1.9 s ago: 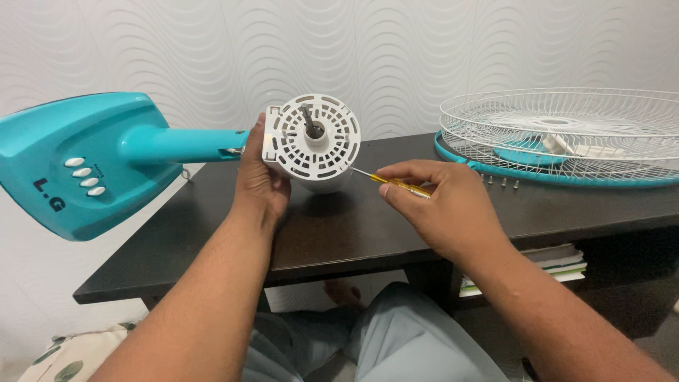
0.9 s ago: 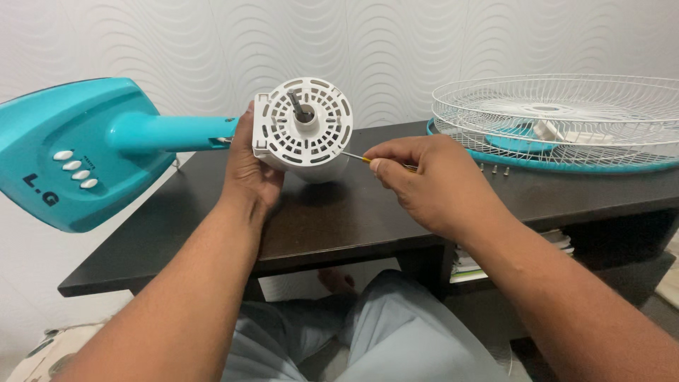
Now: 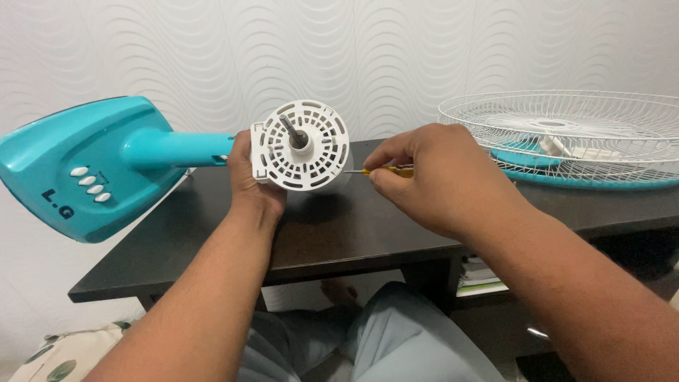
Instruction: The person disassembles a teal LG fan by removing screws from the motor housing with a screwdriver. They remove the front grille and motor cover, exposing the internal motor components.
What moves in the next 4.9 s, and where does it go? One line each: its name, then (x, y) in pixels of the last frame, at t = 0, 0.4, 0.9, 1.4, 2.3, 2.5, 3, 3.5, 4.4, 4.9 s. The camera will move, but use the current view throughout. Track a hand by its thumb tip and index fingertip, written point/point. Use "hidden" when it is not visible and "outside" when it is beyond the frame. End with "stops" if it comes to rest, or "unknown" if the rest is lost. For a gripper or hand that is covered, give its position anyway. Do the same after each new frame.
teal LG fan body with motor: (159, 150) (159, 149) (161, 147) (160, 155) (163, 149) (163, 150) (163, 147) (167, 138) (165, 147) (162, 153)
round white slotted motor cover: (302, 145) (302, 146) (302, 153) (297, 151) (296, 152) (295, 152) (295, 155) (298, 160) (295, 155) (296, 151)
small yellow screwdriver: (382, 171) (385, 166) (382, 175) (384, 168) (379, 157) (375, 147) (344, 161) (368, 151) (370, 178) (378, 185)
left hand: (257, 128)/(269, 123) (259, 131)/(267, 124) (259, 137)/(263, 133) (251, 138)/(262, 131) (253, 139)/(263, 132) (253, 138)/(263, 131) (255, 138)/(261, 136) (259, 141)/(263, 139) (253, 141)/(263, 136) (252, 140)/(262, 136)
right hand: (370, 176)/(370, 167) (374, 176)/(373, 166) (378, 187)/(364, 170) (370, 179)/(367, 166) (370, 174)/(365, 158) (371, 162)/(359, 150) (362, 161)/(353, 161) (363, 170)/(361, 166) (377, 183)/(370, 179) (375, 190)/(369, 181)

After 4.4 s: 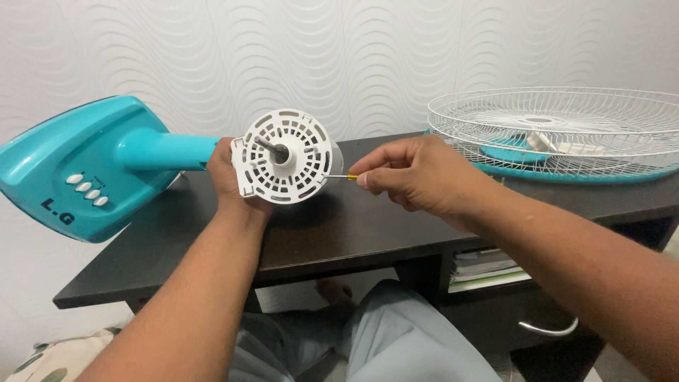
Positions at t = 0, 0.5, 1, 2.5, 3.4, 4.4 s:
teal LG fan body with motor: (150, 151) (146, 156) (145, 158) (146, 155) (145, 162) (132, 161)
small yellow screwdriver: (355, 178) (363, 186) (371, 182) (364, 155) (354, 180) hidden
right hand: (362, 183)/(356, 179) (360, 191)/(355, 182) (362, 185)/(359, 177) (358, 169)/(352, 159) (353, 184)/(353, 187) (344, 167)/(342, 167)

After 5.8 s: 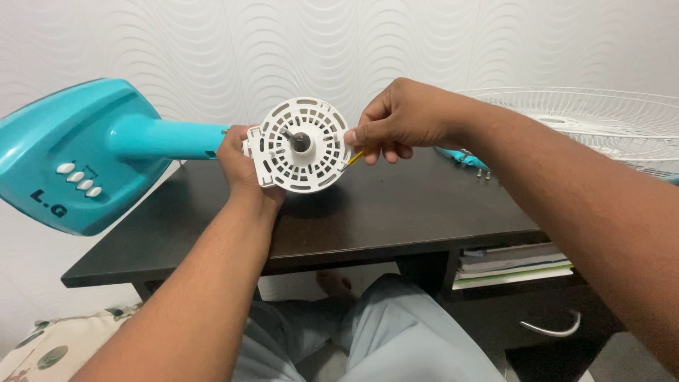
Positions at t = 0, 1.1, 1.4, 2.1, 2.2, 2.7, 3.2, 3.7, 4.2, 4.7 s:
small yellow screwdriver: (356, 156) (416, 80) (361, 68) (360, 78) (362, 79) (321, 78) (318, 68) (322, 78) stops
right hand: (348, 137)/(366, 153) (419, 89)/(397, 78) (305, 158)/(357, 88) (291, 193)/(341, 91) (294, 194)/(340, 92) (292, 195)/(325, 85) (293, 193)/(314, 81) (290, 189)/(324, 90) stops

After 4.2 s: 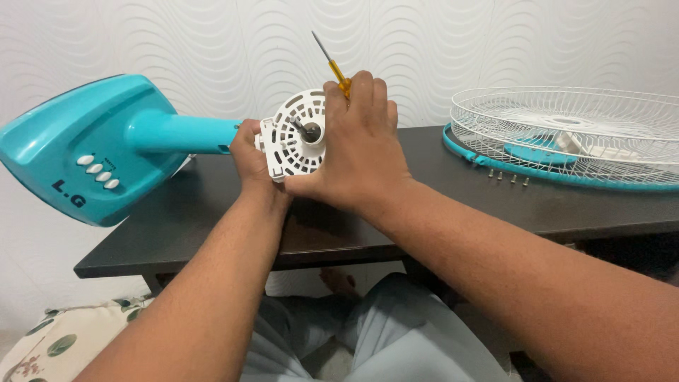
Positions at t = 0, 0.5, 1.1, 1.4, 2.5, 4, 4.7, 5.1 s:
teal LG fan body with motor: (163, 133) (169, 133) (165, 135) (166, 135) (162, 141) (173, 171) (174, 170) (173, 164)
small yellow screwdriver: (336, 71) (336, 73) (372, 272) (389, 369) hidden hidden hidden hidden
right hand: (297, 185)/(341, 91) (299, 182)/(342, 87) (312, 191)/(357, 85) (312, 195)/(355, 87) outside (377, 201)/(373, 208) (376, 204)/(375, 211) (375, 205)/(377, 215)

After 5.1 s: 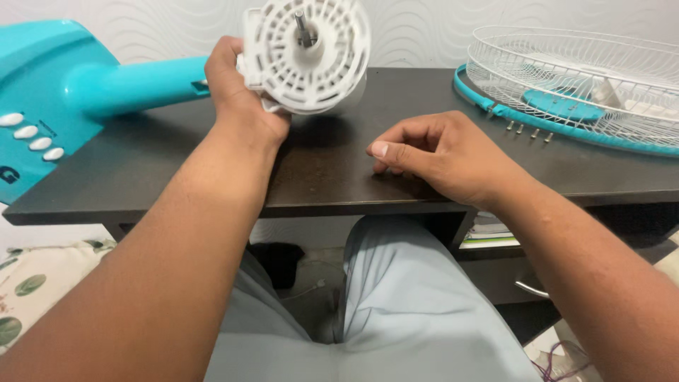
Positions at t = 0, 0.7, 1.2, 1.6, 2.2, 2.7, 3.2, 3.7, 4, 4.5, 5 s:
teal LG fan body with motor: (121, 89) (157, 74) (196, 8) (210, 40) (217, 42) (221, 37) (225, 31) (225, 30) (308, 86) stops
round white slotted motor cover: (308, 51) (349, 18) (393, 37) (373, 83) (373, 87) (383, 81) outside (585, 55) (584, 46) stops
left hand: (244, 43)/(269, 33) (278, 12)/(300, 1) (325, 21)/(344, 21) (328, 46)/(348, 54) (313, 77)/(322, 89) (319, 92)/(318, 101) (324, 88)/(321, 98) (314, 86)/(313, 93) (282, 145)/(299, 136) (317, 273)/(329, 276) (317, 269)/(314, 278)
right hand: (377, 152)/(378, 166) (352, 89)/outside (366, 69)/(411, 42) (360, 111)/(418, 48) (395, 105)/(405, 87) (418, 87)/(414, 63) outside (607, 46)/(645, 43) outside (559, 73)/(558, 87) (514, 105)/(519, 108)

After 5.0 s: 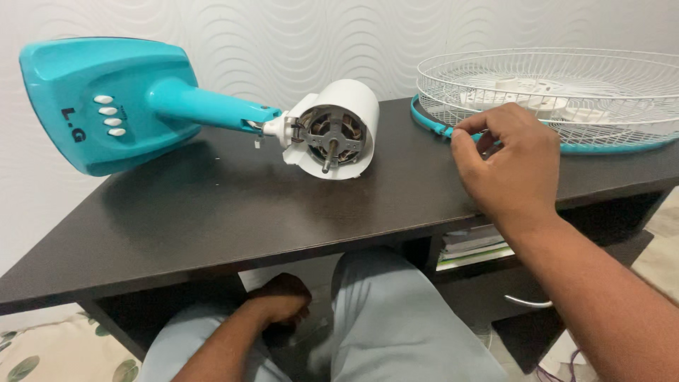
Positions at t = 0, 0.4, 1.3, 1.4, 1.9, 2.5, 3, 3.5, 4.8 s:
teal LG fan body with motor: (191, 105) (191, 105) (191, 105) (191, 105) (191, 105) (191, 105) (191, 105) (171, 105) (132, 99)
small yellow screwdriver: hidden hidden hidden hidden hidden (393, 262) (521, 156) (451, 165) (462, 174)
left hand: (308, 305)/(305, 315) (309, 305)/(309, 301) (328, 311)/(324, 300) (330, 312)/(326, 300) (326, 309)/(320, 292) (328, 271)/(342, 262) (278, 157)/(260, 118) (307, 132)/(285, 124) (243, 124)/(248, 105)
right hand: (460, 133)/(465, 134) (454, 149)/(462, 151) (403, 147)/(407, 149) (405, 152)/(411, 154) (455, 166)/(459, 169) (462, 207)/(426, 233) (551, 168)/(546, 168) (456, 179)/(470, 167) (362, 103)/(382, 123)

